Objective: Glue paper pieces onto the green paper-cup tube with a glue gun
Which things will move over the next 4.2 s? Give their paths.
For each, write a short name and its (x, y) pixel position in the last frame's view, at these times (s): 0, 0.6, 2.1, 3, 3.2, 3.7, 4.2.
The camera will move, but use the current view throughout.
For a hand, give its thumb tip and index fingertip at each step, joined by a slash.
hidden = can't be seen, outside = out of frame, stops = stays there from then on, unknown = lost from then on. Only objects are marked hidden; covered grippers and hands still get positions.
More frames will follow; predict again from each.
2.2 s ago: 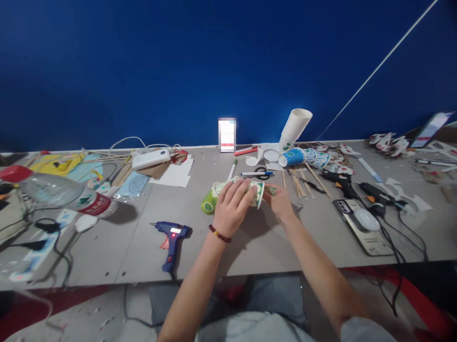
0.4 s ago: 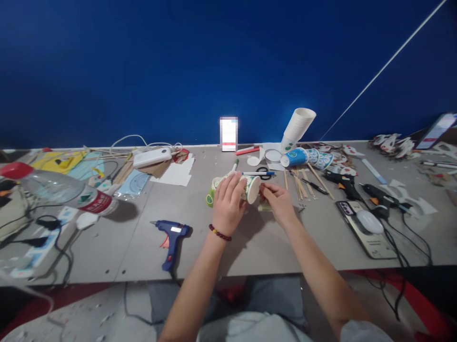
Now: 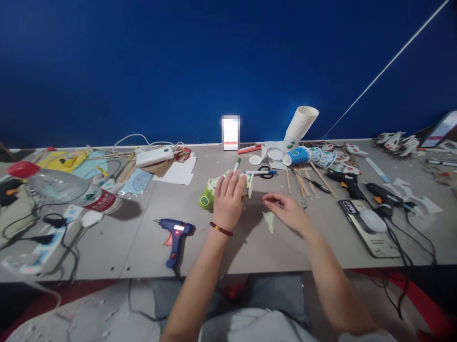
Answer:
small triangular paper piece: (269, 220) (272, 239) (238, 227) (215, 247) (185, 264) (136, 282) (155, 268)
blue glue gun: (177, 234) (177, 234) (177, 234) (177, 234) (177, 234) (175, 235) (195, 232)
left hand: (239, 192)/(245, 176) (237, 195)/(244, 179) (241, 225)/(239, 225) (214, 239)/(212, 244) (182, 254)/(182, 259) (137, 271)/(135, 273) (152, 253)/(156, 255)
right hand: (264, 202)/(261, 200) (275, 270)/(268, 246) (248, 223)/(248, 221) (227, 225)/(226, 231) (195, 243)/(205, 252) (170, 245)/(186, 244) (194, 243)/(200, 254)

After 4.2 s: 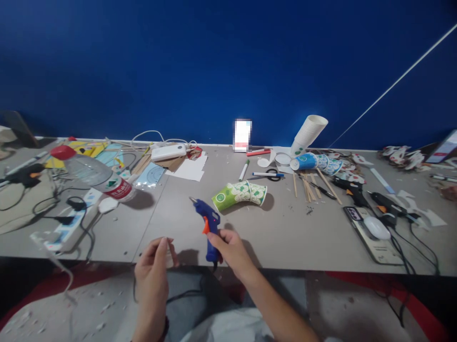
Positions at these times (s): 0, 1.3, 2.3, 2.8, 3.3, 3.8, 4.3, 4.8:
small triangular paper piece: (169, 253) (241, 203) stops
blue glue gun: (210, 221) (284, 217) (276, 224) stops
left hand: (167, 239)/(169, 242) (247, 202)/(247, 203) stops
right hand: (206, 233)/(209, 245) (275, 224)/(270, 222) (264, 229)/(263, 235) (265, 229)/(266, 240) (265, 229)/(267, 241) (265, 229)/(266, 240) (265, 228)/(265, 238) (265, 229)/(262, 231)

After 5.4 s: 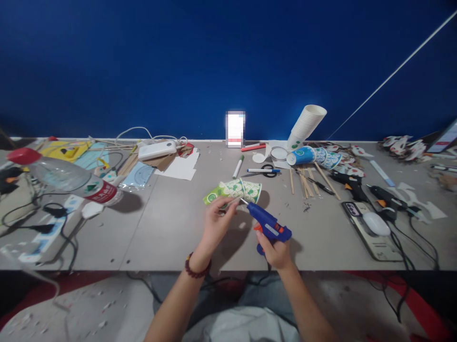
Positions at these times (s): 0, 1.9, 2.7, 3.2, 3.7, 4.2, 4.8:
small triangular paper piece: (231, 204) (219, 222) (257, 229) (282, 218) (280, 192) (270, 191) (267, 191)
blue glue gun: (268, 226) (175, 224) stops
left hand: (239, 202)/(239, 203) (224, 222)/(214, 220) (268, 233)/(257, 229) (249, 210)/(252, 194) (235, 195)/(244, 181) (230, 192)/(239, 177) (235, 197)/(244, 179)

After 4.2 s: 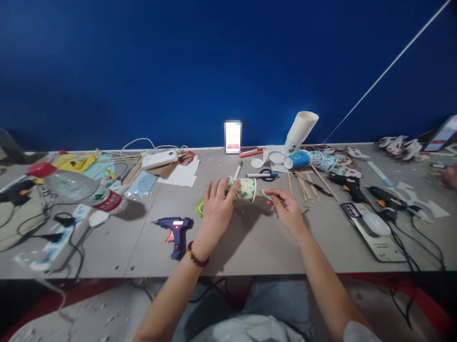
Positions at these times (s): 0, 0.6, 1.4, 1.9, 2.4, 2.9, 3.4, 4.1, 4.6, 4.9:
green paper-cup tube: (228, 193) (232, 195) (233, 196) (234, 195) (235, 192) (239, 196) stops
small triangular paper piece: (268, 195) (265, 195) (269, 195) (269, 195) (269, 191) (276, 197) stops
left hand: (230, 197)/(238, 182) (235, 202)/(242, 184) (237, 204)/(243, 186) (235, 203)/(242, 186) (236, 199)/(237, 181) (238, 204)/(248, 191) stops
right hand: (271, 195)/(265, 193) (269, 198)/(262, 195) (271, 201)/(259, 198) (270, 197)/(273, 181) (270, 196)/(264, 193) (264, 197)/(263, 195) stops

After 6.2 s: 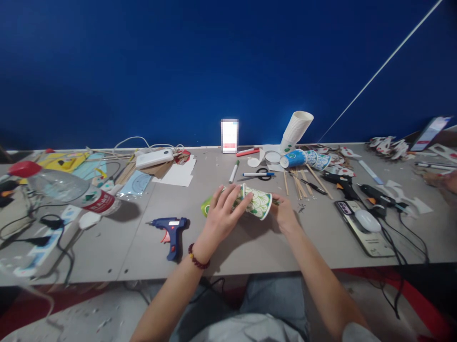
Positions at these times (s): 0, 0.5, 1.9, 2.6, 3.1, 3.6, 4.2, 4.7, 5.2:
green paper-cup tube: (239, 199) (238, 199) (248, 189) (242, 186) (236, 180) (246, 187) (244, 195) (232, 196) (231, 196)
small triangular paper piece: (276, 202) (275, 203) hidden (275, 201) (271, 188) hidden hidden hidden (260, 205)
blue glue gun: (173, 230) (173, 230) (173, 230) (173, 230) (173, 230) (173, 230) (172, 231) (152, 221) (147, 218)
left hand: (239, 206)/(250, 196) (239, 205)/(249, 195) (221, 190)/(220, 184) (218, 189)/(216, 184) (215, 188)/(213, 183) (227, 202)/(220, 187) (177, 248)/(167, 261) (153, 239)/(143, 248) (148, 230)/(140, 233)
right hand: (260, 202)/(263, 197) (259, 201)/(262, 198) (270, 198)/(271, 191) (273, 192)/(270, 192) (275, 190)/(276, 182) (263, 200)/(267, 178) (260, 205)/(261, 188) (247, 203)/(245, 187) (264, 158)/(264, 155)

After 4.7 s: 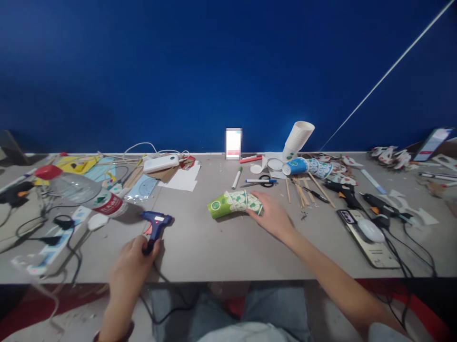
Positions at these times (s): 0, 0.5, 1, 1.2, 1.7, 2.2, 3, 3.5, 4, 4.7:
white paper-cup scrap: (259, 165) (259, 165) (260, 168) (260, 173) (264, 180) (240, 181) (219, 177) (220, 178) (220, 177) (226, 165)
black-handled scissors: (261, 181) (261, 181) (261, 181) (261, 181) (261, 181) (261, 181) (261, 181) (260, 182) (261, 185) (262, 203)
left hand: (157, 242)/(147, 251) (154, 233)/(145, 235) (158, 234)/(155, 230) (156, 234)/(154, 230) (186, 225)/(180, 217) (245, 187)/(243, 191) (226, 185)/(224, 189) (224, 187)/(223, 192) (227, 186)/(224, 191) (233, 172)/(233, 176)
right hand: (249, 209)/(248, 193) (267, 165)/(267, 162) (269, 165)/(266, 159) (270, 170)/(266, 164) (269, 184)/(275, 183) (252, 192)/(256, 192) (269, 173)/(265, 173) (268, 175)/(263, 174) (267, 186)/(264, 185) (259, 209)/(261, 208)

